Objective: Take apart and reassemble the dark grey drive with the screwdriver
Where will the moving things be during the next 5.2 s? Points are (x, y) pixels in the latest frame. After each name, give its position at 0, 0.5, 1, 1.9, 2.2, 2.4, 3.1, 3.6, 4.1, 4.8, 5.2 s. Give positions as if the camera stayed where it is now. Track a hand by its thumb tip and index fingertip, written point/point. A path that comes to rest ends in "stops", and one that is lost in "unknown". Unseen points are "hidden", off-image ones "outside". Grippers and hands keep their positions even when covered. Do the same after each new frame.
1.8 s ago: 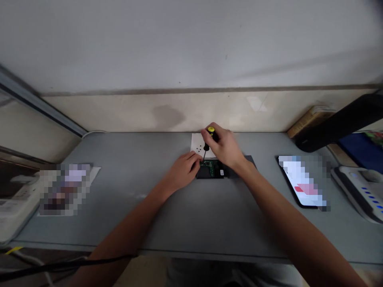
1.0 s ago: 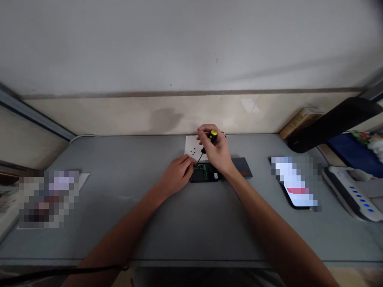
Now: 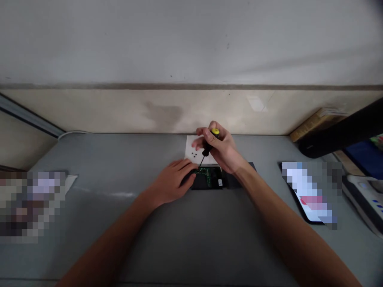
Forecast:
black and yellow screwdriver: (208, 148) (202, 152) (206, 150) (208, 148) (277, 115) (251, 177) (245, 184) (240, 170) (264, 166) (259, 183) (255, 158)
dark grey drive body with circuit board: (207, 178) (208, 178) (207, 178) (208, 179) (207, 178) (207, 178) (208, 181) (214, 182) (217, 183) stops
dark grey drive cover: (237, 177) (237, 177) (237, 177) (237, 177) (237, 177) (237, 178) (230, 182) (219, 180) stops
left hand: (194, 174)/(199, 172) (193, 174)/(198, 172) (194, 174)/(198, 172) (194, 173)/(200, 172) (197, 180)/(199, 165) (195, 190)/(199, 167) (202, 195)/(204, 165) (204, 196)/(205, 160) (207, 196)/(205, 161) (206, 196)/(206, 167) (205, 197)/(206, 177)
right hand: (202, 130)/(212, 140) (203, 131)/(200, 146) (209, 124)/(200, 138) (203, 127)/(202, 137) (249, 107)/(246, 116) (240, 186)/(233, 168) (239, 195)/(224, 176) (226, 168)/(223, 163) (283, 143)/(269, 159) (274, 175)/(258, 181) (284, 147)/(258, 154)

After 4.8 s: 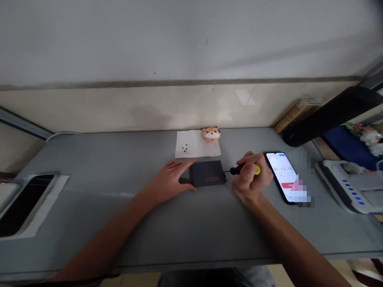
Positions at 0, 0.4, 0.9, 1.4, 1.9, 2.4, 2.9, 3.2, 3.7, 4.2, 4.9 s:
black and yellow screwdriver: (238, 170) (237, 148) (212, 154) (223, 150) (221, 159) (221, 158) (220, 159) (217, 149) (210, 154) (241, 149) (242, 155)
dark grey drive body with circuit board: (207, 175) (206, 175) (199, 170) (198, 169) (198, 171) (199, 170) (198, 170) (198, 171) (199, 171) (202, 174) (205, 171)
dark grey drive cover: (208, 172) (207, 173) (200, 169) (197, 165) (197, 166) (198, 167) (197, 167) (198, 166) (199, 167) (205, 171) (208, 167)
left hand: (196, 187)/(196, 160) (195, 187)/(195, 169) (182, 168)/(189, 170) (176, 161)/(184, 160) (179, 170)/(184, 167) (184, 169)/(185, 169) (187, 172)/(184, 171) (188, 171)/(183, 173) (180, 169)/(183, 174) (194, 159)/(195, 165) (204, 169)/(208, 169)
right hand: (249, 162)/(238, 169) (260, 137)/(240, 145) (217, 149)/(211, 152) (235, 140)/(224, 148) (233, 142)/(222, 155) (236, 140)/(222, 154) (235, 141)/(221, 154) (227, 143)/(218, 147) (215, 152)/(210, 151) (261, 131)/(243, 145) (255, 134)/(245, 148)

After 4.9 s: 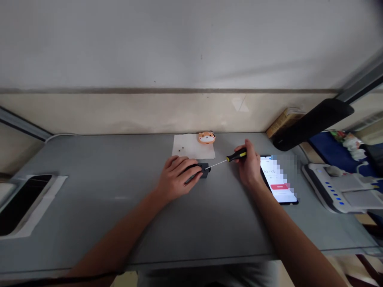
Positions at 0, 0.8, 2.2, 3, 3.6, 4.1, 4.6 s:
black and yellow screwdriver: (234, 156) (216, 146) (218, 146) (220, 148) (226, 148) (219, 152) (222, 154)
left hand: (198, 169)/(201, 169) (198, 170)/(204, 171) (191, 163)/(193, 161) (191, 187)/(198, 165) (192, 167)/(192, 171) (192, 173)/(187, 159) (195, 174)/(190, 163)
right hand: (245, 137)/(237, 150) (220, 147)/(217, 145) (221, 148)/(221, 143) (222, 148)/(222, 145) (232, 144)/(231, 145) (224, 150)/(224, 148) (225, 150)/(226, 149)

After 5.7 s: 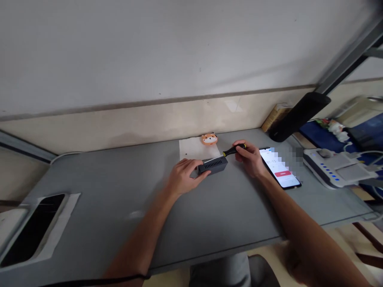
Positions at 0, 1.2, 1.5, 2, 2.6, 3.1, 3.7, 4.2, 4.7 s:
black and yellow screwdriver: (230, 151) (231, 153) (230, 153) (232, 152) (213, 151) (212, 153) (227, 147) (241, 149) (240, 150)
left hand: (208, 169)/(203, 167) (209, 173)/(205, 166) (209, 172)/(205, 164) (209, 173)/(205, 170) (203, 172)/(203, 172) (200, 170)/(202, 173) (190, 169)/(196, 172) (209, 170)/(215, 164) (207, 169)/(215, 161)
right hand: (235, 148)/(234, 146) (236, 148)/(235, 147) (235, 148)/(233, 148) (237, 146)/(235, 147) (214, 153)/(213, 149) (214, 157)/(212, 151) (231, 146)/(231, 144) (249, 146)/(249, 144) (247, 147)/(248, 145)

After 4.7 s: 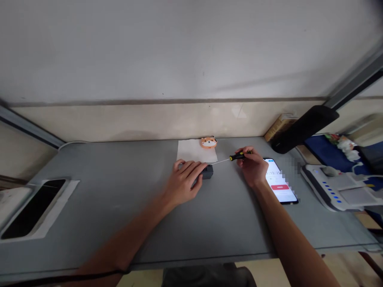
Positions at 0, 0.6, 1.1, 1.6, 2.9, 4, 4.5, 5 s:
black and yellow screwdriver: (236, 157) (236, 156) (234, 157) (235, 158) (239, 156) (238, 156) (243, 156) (245, 161)
left hand: (200, 173)/(208, 166) (200, 173)/(208, 168) (197, 174)/(205, 168) (198, 175)/(211, 165) (193, 169)/(203, 165) (196, 180)/(198, 168) (201, 182)/(200, 165) (200, 173)/(198, 168)
right hand: (244, 155)/(245, 153) (243, 155)/(244, 154) (242, 155)/(244, 154) (243, 155)/(244, 154) (246, 153)/(247, 152) (245, 145)/(241, 147) (253, 140)/(248, 147) (252, 144)/(250, 152)

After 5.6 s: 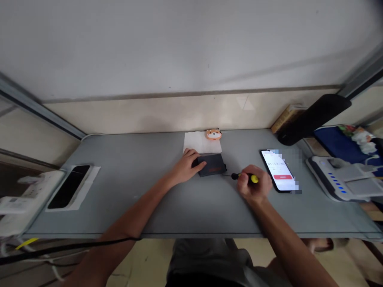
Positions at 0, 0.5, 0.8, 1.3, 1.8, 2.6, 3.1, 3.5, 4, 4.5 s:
black and yellow screwdriver: (239, 176) (241, 171) (244, 170) (230, 172) (226, 175) (229, 170) (234, 165) (241, 161) (243, 161) (248, 159)
left hand: (205, 163)/(203, 164) (203, 161)/(205, 162) (203, 161)/(204, 161) (203, 161)/(206, 160) (203, 161)/(207, 158) (203, 164)/(208, 165) (211, 180)/(212, 174) (207, 166)/(207, 168) (194, 144)/(191, 147) (188, 149)/(191, 151)
right hand: (236, 173)/(239, 176) (245, 163)/(247, 167) (251, 161)/(250, 166) (230, 167)/(232, 169) (227, 169)/(228, 171) (232, 163)/(231, 165) (241, 154)/(239, 159) (253, 148)/(247, 156) (253, 148)/(249, 155) (257, 147)/(253, 154)

